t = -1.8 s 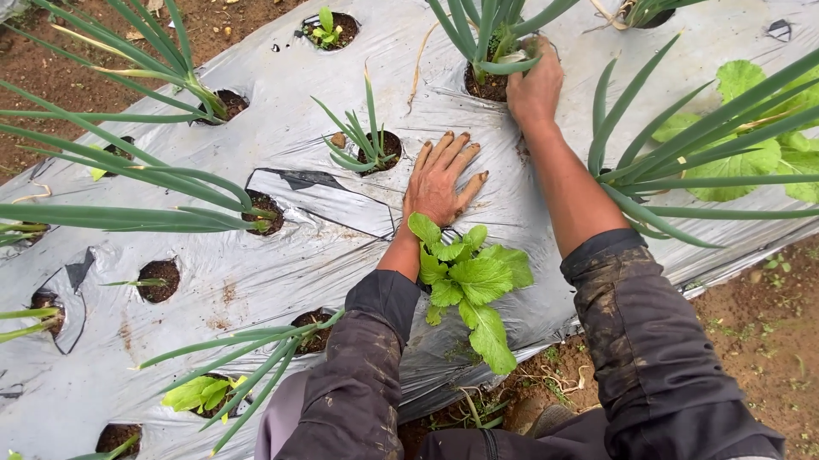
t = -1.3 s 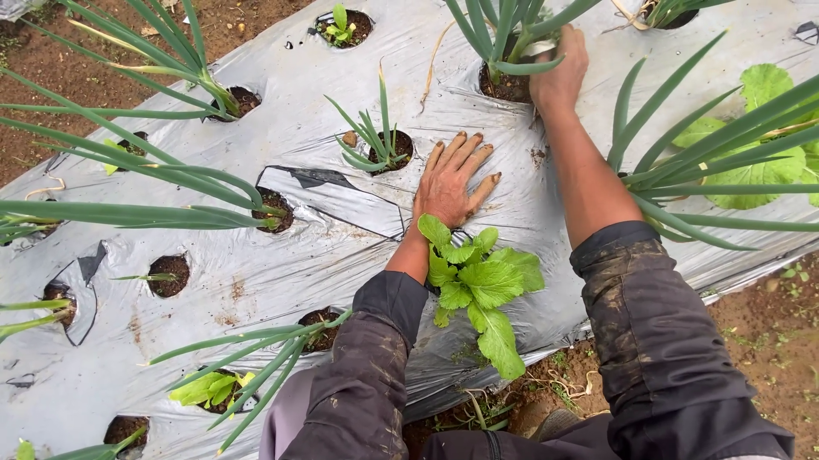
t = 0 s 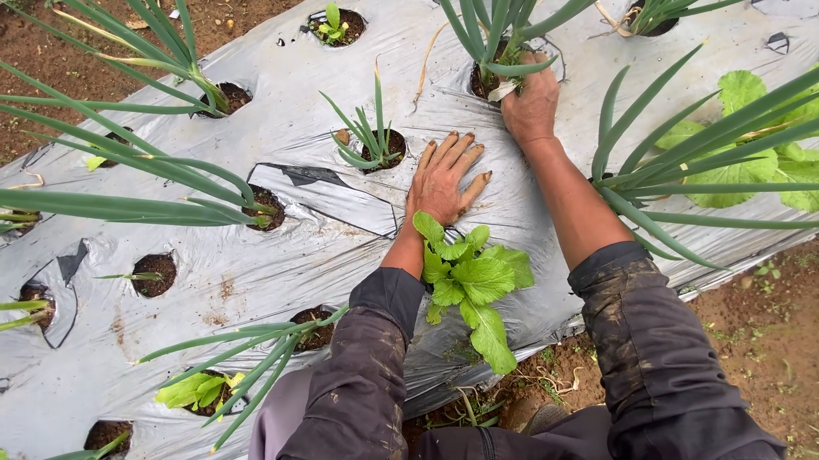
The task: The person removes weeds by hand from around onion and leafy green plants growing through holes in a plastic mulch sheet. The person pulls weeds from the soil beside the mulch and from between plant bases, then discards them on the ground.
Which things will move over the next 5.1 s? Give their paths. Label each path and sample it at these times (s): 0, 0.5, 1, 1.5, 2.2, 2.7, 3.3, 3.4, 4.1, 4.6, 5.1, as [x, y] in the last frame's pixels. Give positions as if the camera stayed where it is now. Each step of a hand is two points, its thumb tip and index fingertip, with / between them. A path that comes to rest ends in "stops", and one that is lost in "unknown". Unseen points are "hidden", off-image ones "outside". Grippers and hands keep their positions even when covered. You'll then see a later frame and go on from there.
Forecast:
clump of green weeds with pale dry leaves: [507, 82] [490, 79] [488, 77] [517, 90] [545, 49] [514, 91] [509, 91] [514, 95] [505, 100] [519, 146] [570, 257]
left hand: [485, 175]/[482, 150] [484, 174]/[481, 150] [485, 175]/[482, 150] [485, 175]/[483, 150] [486, 174]/[483, 149] [486, 176]/[483, 150] [486, 175]/[483, 150] [486, 175]/[482, 150] [484, 175]/[481, 151] [484, 179]/[480, 152] [481, 216]/[476, 201]
right hand: [518, 90]/[511, 64] [515, 71]/[481, 25] [520, 66]/[496, 39] [510, 88]/[516, 82] [538, 38]/[548, 8] [531, 94]/[524, 65] [525, 96]/[514, 87] [514, 89]/[512, 77] [508, 110]/[517, 95] [513, 158]/[525, 159] [556, 287]/[573, 270]

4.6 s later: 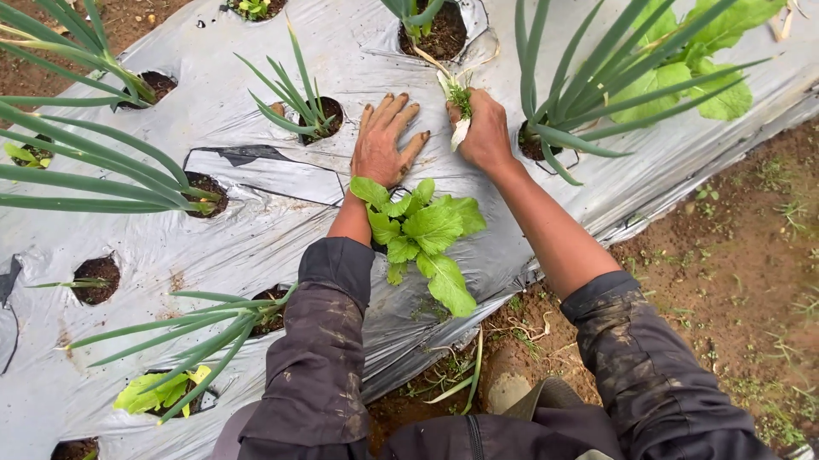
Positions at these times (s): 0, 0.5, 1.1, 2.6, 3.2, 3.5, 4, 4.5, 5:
clump of green weeds with pale dry leaves: [458, 101] [521, 193] [478, 325] [484, 356] stops
wilted green and yellow onion leaves: hidden hidden hidden [597, 91] [597, 91] [603, 110] [603, 114] [590, 98] [588, 104]
left hand: [425, 134]/[417, 107] [425, 168]/[420, 155] [469, 241]/[481, 220] [559, 151]/[540, 142] [564, 153]/[553, 142] [565, 155]/[552, 142] [567, 156]/[562, 144] stops
right hand: [449, 107]/[461, 108] [505, 223]/[521, 207] [485, 387]/[472, 337] [554, 165]/[552, 161] [594, 102]/[589, 113] [585, 111]/[564, 111] [581, 118]/[573, 122] [577, 103]/[575, 104] [584, 97]/[578, 98]

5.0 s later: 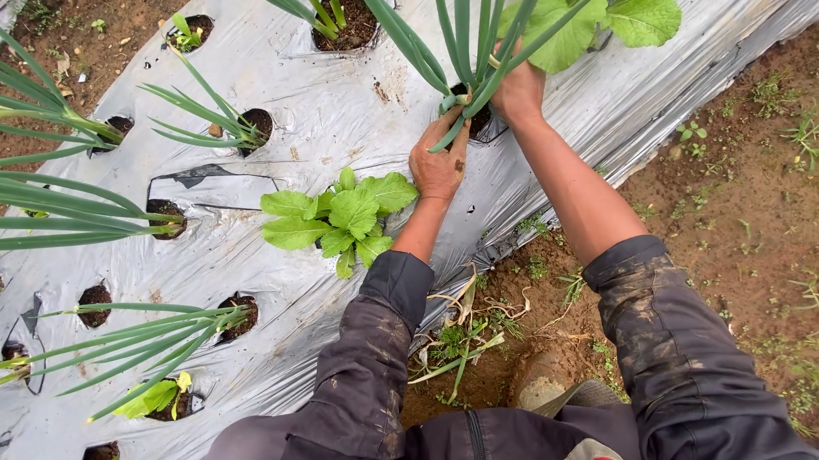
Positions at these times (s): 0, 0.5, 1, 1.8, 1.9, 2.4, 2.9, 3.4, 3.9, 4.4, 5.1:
wilted green and yellow onion leaves: [495, 61] [512, 85] [493, 106] [513, 82] [507, 81] [500, 109] [509, 121] [523, 70] [514, 92] [508, 65] [493, 122]
left hand: [468, 119]/[462, 106] [461, 125]/[467, 109] [450, 128]/[462, 110] [465, 127]/[462, 109] [465, 129]/[460, 111] [468, 130]/[465, 103] [471, 131]/[462, 101] [469, 128]/[462, 100] [471, 128]/[462, 101] [461, 129]/[453, 112] [452, 124]/[454, 94]
right hand: [489, 55]/[483, 57] [507, 102]/[511, 105] [480, 121]/[474, 117] [497, 88]/[503, 76] [487, 89]/[499, 81] [494, 138]/[503, 146] [509, 99]/[509, 91] [496, 83]/[498, 77] [501, 103]/[495, 106] [486, 96]/[496, 102] [469, 155]/[470, 147]

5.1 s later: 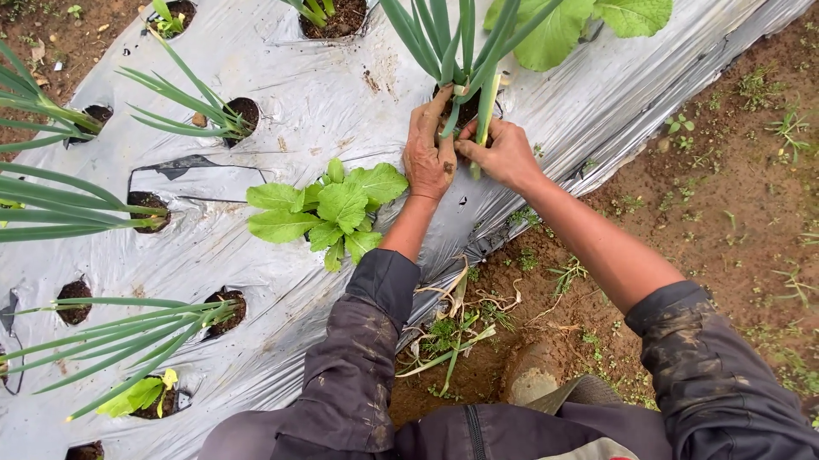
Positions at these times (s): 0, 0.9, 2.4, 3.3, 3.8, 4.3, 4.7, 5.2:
wilted green and yellow onion leaves: [485, 118] [477, 126] [445, 240] [457, 347] stops
small green weed tuft: [523, 216] [523, 216] [523, 216] [523, 216] [518, 234] [486, 237] hidden hidden
left hand: [444, 119]/[446, 88] [446, 116]/[458, 105] [429, 181]/[430, 177] [459, 219]/[446, 177] [462, 217]/[445, 176] [460, 214]/[446, 176] [467, 220]/[452, 177] [468, 218]/[453, 176]
right hand: [461, 151]/[462, 142] [455, 115]/[460, 108] [440, 260]/[446, 268] [519, 195]/[522, 194] [507, 240]/[514, 235] [478, 241]/[482, 236] [576, 179]/[582, 177] [549, 199]/[549, 204]

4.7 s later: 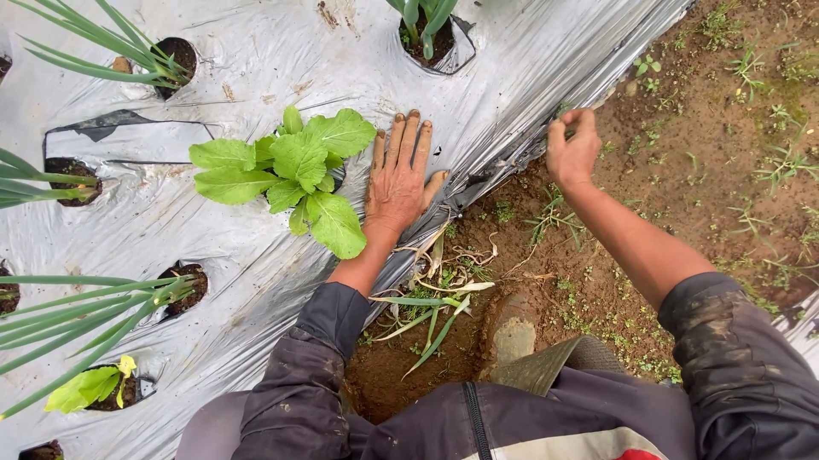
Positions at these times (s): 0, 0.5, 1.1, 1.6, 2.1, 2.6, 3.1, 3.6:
right hand: [552, 124]/[558, 121] [526, 146]/[525, 152] [476, 189]/[484, 194] [429, 262]/[431, 257] [429, 214]/[438, 203] [447, 258]/[455, 251] [543, 280]/[541, 283] [639, 459]/[633, 455]

